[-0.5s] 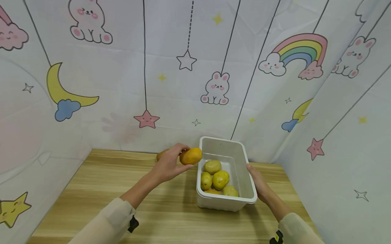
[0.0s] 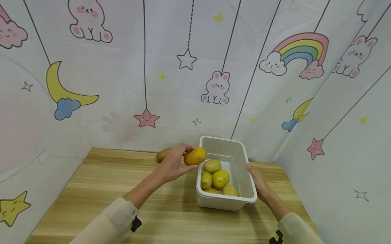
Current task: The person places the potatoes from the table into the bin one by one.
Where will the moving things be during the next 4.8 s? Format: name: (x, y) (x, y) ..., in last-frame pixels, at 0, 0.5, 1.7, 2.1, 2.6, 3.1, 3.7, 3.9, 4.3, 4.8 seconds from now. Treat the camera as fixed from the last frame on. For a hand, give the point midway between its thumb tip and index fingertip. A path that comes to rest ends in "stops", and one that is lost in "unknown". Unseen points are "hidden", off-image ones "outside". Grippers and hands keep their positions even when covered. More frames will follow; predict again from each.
orange-yellow potato: (195, 157) (201, 158) (218, 166) (221, 169) (221, 171) (222, 175) (219, 184) stops
left hand: (192, 158) (198, 160) (215, 167) (218, 169) (218, 172) (219, 175) (223, 174) (222, 173) (221, 172) (218, 172)

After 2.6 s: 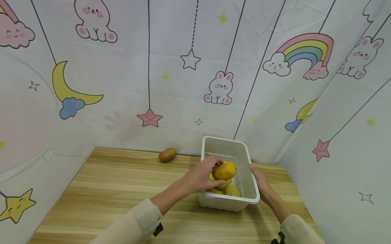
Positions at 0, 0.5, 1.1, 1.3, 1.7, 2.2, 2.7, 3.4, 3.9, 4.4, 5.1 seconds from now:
orange-yellow potato: (224, 171) (226, 175) (221, 184) stops
left hand: (221, 172) (222, 176) (225, 174) (225, 173) (224, 173) (221, 172) (214, 169) (199, 158) (191, 157) (188, 154) (178, 153)

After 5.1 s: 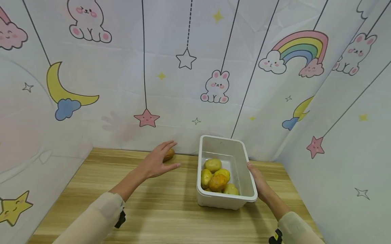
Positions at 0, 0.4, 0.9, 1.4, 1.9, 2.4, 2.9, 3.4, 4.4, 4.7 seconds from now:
brown potato: (167, 155) (167, 155) (167, 155) (167, 155) (167, 155) (166, 154) (168, 159) (171, 162) stops
left hand: (175, 153) (170, 154) (166, 155) (166, 158) (166, 156) (167, 157) (168, 160) (169, 162) stops

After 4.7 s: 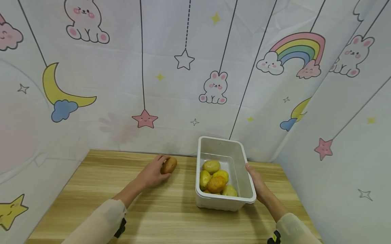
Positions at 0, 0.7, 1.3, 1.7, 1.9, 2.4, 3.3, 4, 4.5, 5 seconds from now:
brown potato: (169, 166) (170, 163) (169, 163) (170, 162) (170, 161) (175, 158) (183, 155) (189, 150) (192, 150) (195, 150)
left hand: (168, 165) (169, 163) (168, 163) (169, 162) (170, 162) (174, 159) (182, 156) (188, 151) (191, 151) (194, 151)

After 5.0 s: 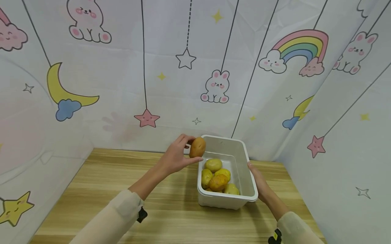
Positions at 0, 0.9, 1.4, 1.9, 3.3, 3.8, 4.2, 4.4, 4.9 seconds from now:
brown potato: (197, 148) (205, 152) (208, 155) (214, 159) (217, 162) (210, 157) stops
left hand: (196, 150) (203, 154) (206, 156) (212, 160) (217, 161) (216, 158) stops

